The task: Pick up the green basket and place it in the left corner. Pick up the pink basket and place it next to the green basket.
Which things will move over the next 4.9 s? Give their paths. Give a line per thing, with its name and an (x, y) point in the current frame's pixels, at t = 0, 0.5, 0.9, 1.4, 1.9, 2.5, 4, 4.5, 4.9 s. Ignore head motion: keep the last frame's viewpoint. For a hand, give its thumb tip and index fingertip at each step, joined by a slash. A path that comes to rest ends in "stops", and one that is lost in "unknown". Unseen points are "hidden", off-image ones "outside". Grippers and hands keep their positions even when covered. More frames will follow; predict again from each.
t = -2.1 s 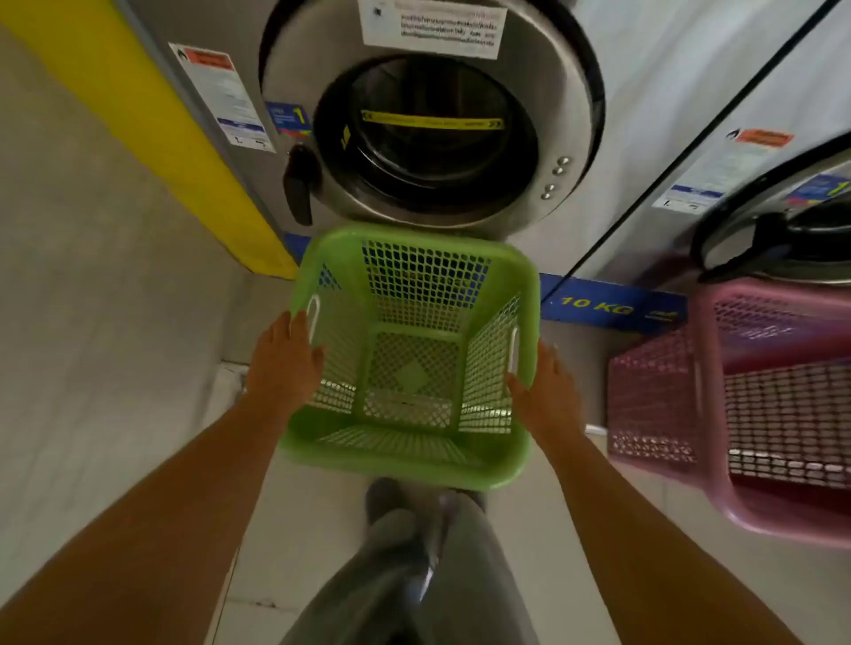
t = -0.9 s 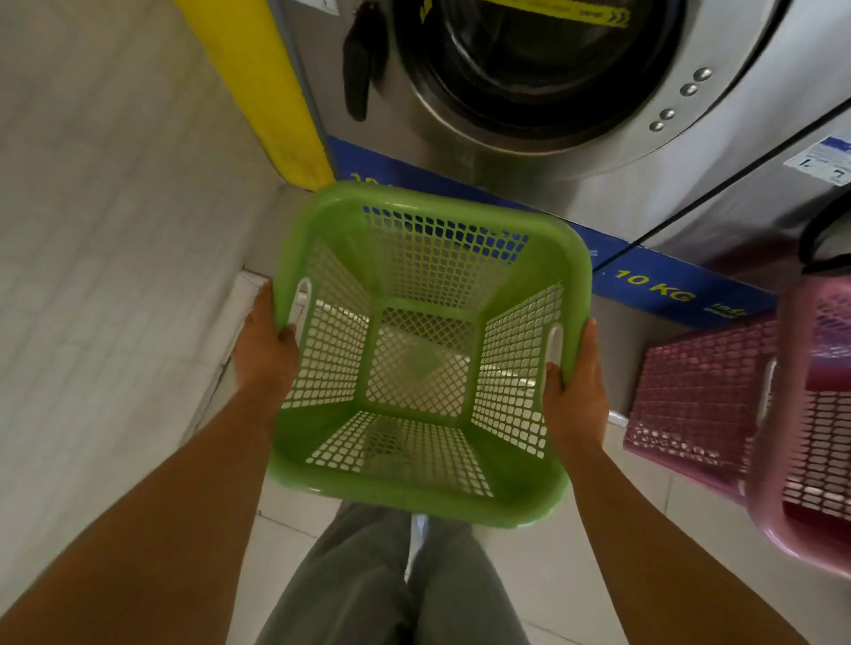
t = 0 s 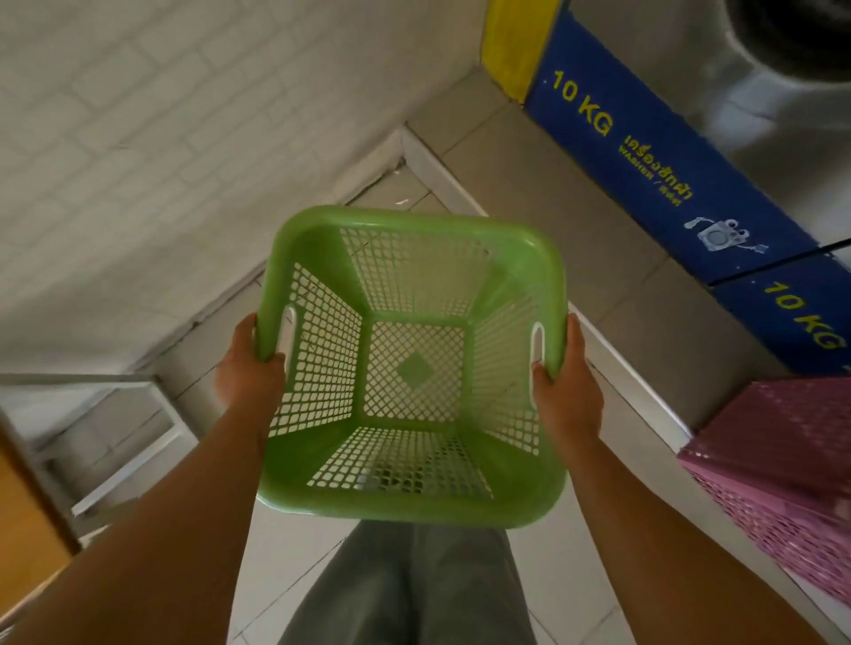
green plastic laundry basket: (415, 366) (366, 393) (356, 403) (347, 397) stops
pink plastic laundry basket: (785, 472) (785, 472) (785, 472) (785, 472) (785, 472) (785, 472) outside (751, 557) (641, 564)
left hand: (278, 356)/(257, 316) (237, 406)/(218, 369) (251, 421)/(216, 383) (286, 448)/(263, 407) (508, 595)/(495, 533) outside outside (728, 589)/(721, 514) (575, 599)/(565, 532)
right hand: (540, 361)/(577, 316) (466, 389)/(493, 352) (443, 411)/(469, 371) (461, 485)/(490, 442) outside outside outside outside outside

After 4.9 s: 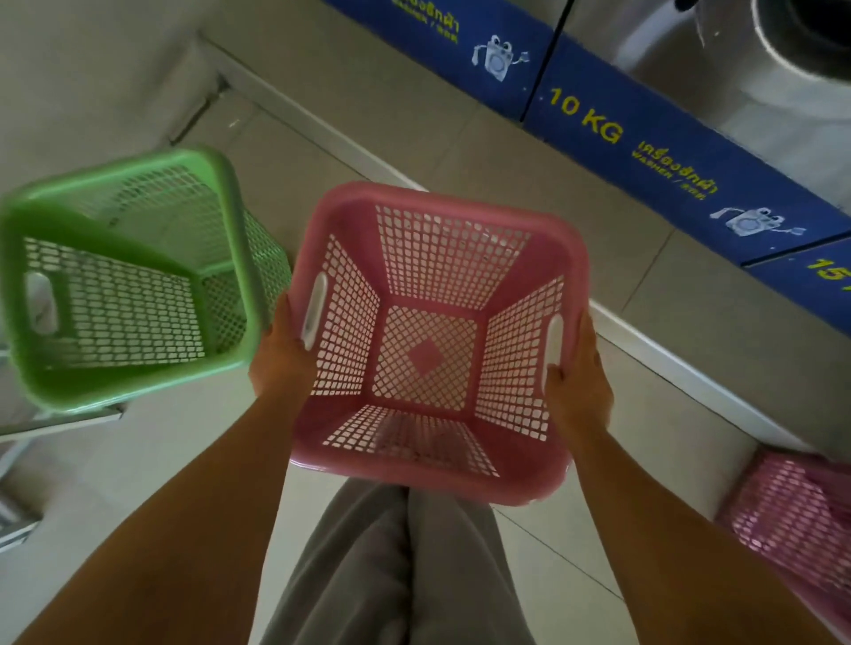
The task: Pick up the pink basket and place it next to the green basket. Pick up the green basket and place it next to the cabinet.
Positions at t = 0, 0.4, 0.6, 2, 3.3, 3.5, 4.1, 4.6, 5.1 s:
green plastic laundry basket: (140, 279) (140, 279) (140, 279) (140, 279) (74, 360) (3, 440) outside outside outside
pink plastic laundry basket: (432, 346) (418, 345) (417, 353) (361, 339) stops
left hand: (301, 344)/(280, 290) (301, 363)/(281, 320) (316, 377)/(287, 340) (26, 354)/outside outside outside outside outside outside
right hand: (560, 361)/(590, 311) (517, 355)/(542, 313) (511, 370)/(537, 331) (214, 302)/(229, 265) (156, 309)/(152, 253) (84, 366)/(73, 306) outside outside outside

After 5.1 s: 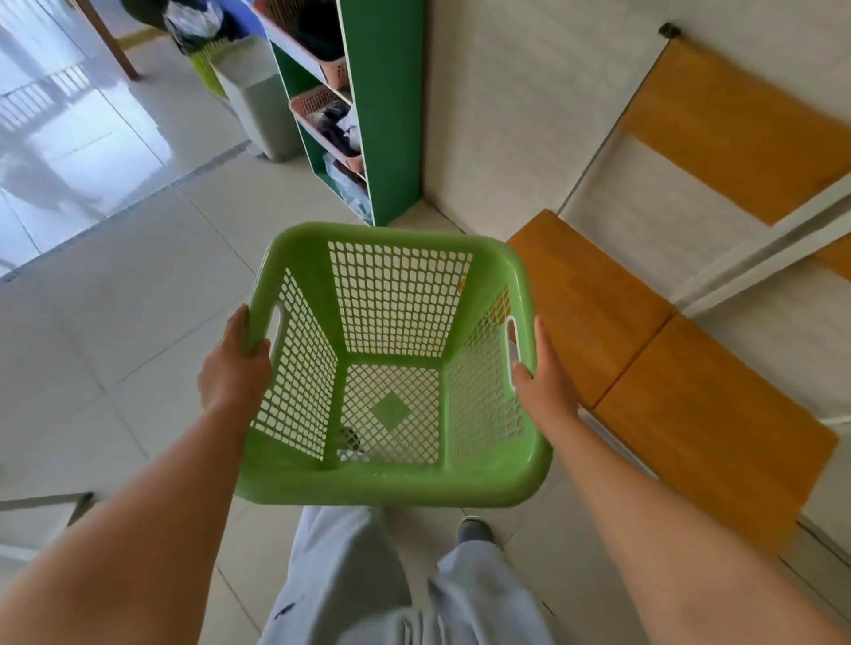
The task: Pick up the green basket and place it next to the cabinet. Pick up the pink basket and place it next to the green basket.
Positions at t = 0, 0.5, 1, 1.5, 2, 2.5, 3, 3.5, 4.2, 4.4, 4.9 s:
green plastic laundry basket: (394, 372) (357, 223) (409, 179) (426, 183) (434, 189) stops
left hand: (263, 340)/(243, 302) (267, 168)/(262, 137) (338, 135)/(343, 111) (374, 139)/(382, 119) (386, 147)/(395, 128) (394, 155)/(397, 137) (419, 143)/(429, 136) (496, 289)/(517, 285) outside outside outside
right hand: (515, 360)/(540, 314) (459, 244)/(489, 206) (483, 205)/(512, 179) (480, 216)/(508, 201) (477, 228)/(504, 216) (462, 216)/(489, 210) (463, 234)/(493, 243) (491, 454)/(523, 481) outside outside outside

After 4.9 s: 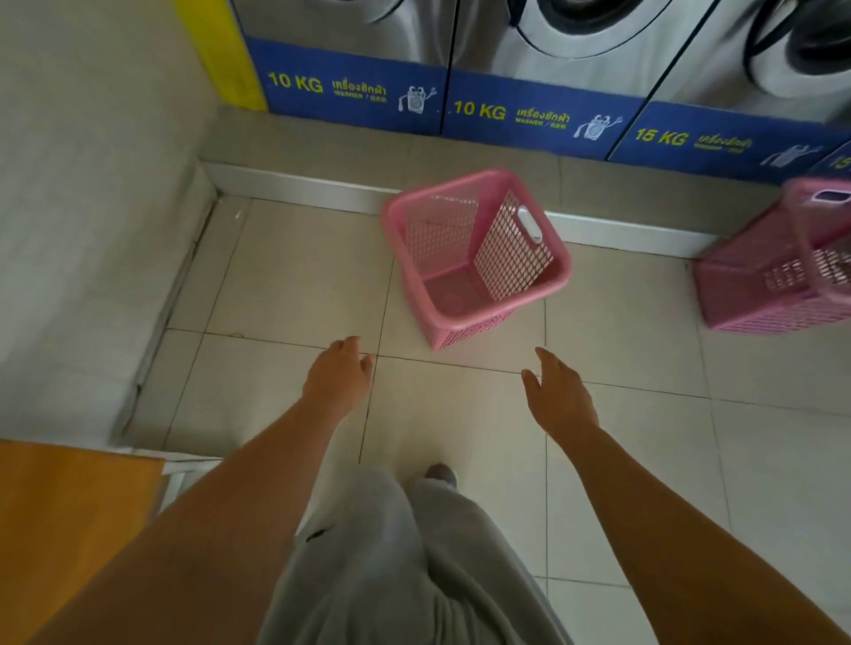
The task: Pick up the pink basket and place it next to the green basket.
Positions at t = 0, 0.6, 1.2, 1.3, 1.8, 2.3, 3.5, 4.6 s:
pink plastic laundry basket: (473, 259) (473, 259) (469, 258) (468, 261) (468, 261) (447, 314) outside hidden
left hand: (368, 354)/(355, 339) (423, 234)/(405, 227) (427, 248)/(400, 251) (426, 251)/(400, 255) (413, 263)/(401, 265) (385, 367)/(358, 370) outside unknown
right hand: (527, 370)/(539, 349) (552, 239)/(564, 225) (534, 216)/(542, 195) (531, 219)/(540, 197) (533, 212)/(537, 186) (519, 235)/(515, 196) outside unknown

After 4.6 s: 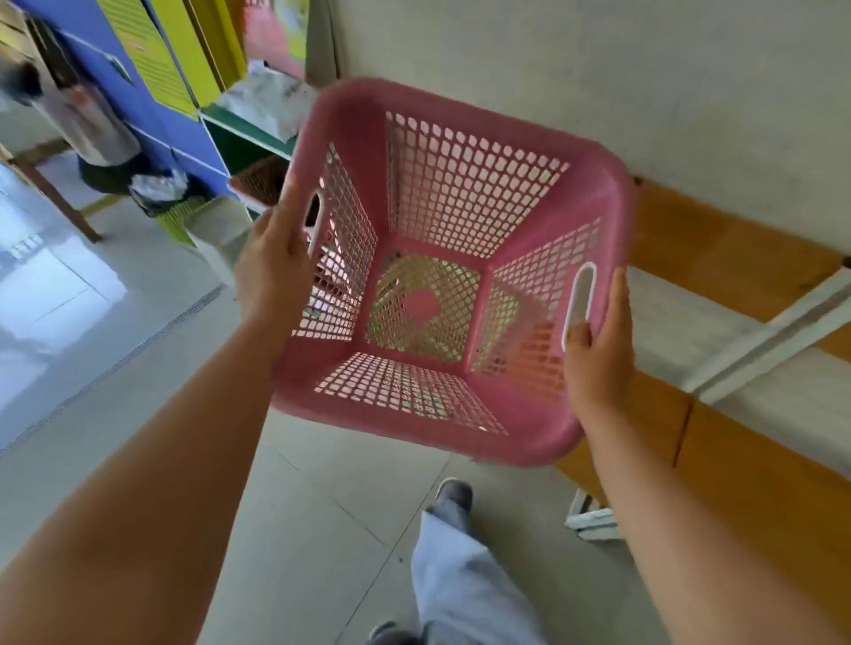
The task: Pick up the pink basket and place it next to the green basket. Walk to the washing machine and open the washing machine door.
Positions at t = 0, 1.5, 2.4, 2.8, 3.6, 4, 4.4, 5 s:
left hand: (296, 234)/(295, 181) (379, 261)/(389, 241) (447, 292)/(449, 281) (574, 390)/(582, 377) outside outside outside unknown
right hand: (585, 314)/(625, 269) (488, 330)/(513, 308) (512, 369)/(539, 368) (638, 550)/(679, 567) outside outside unknown

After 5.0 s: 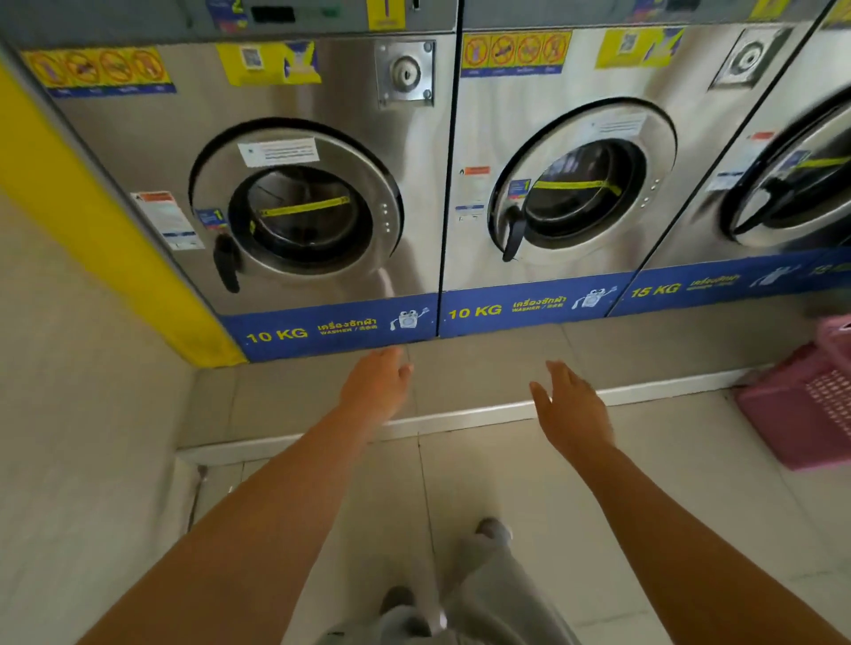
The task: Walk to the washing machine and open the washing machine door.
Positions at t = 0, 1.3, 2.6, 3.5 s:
round steel washing machine door: (581, 184) (577, 189) (663, 246) (709, 239)
left hand: (405, 364)/(397, 358) (547, 167)/(537, 135) (653, 227)/(657, 196) (745, 215)/(749, 178)
right hand: (536, 385)/(550, 369) (582, 135)/(598, 109) (721, 197)/(737, 170) (794, 206)/(839, 171)

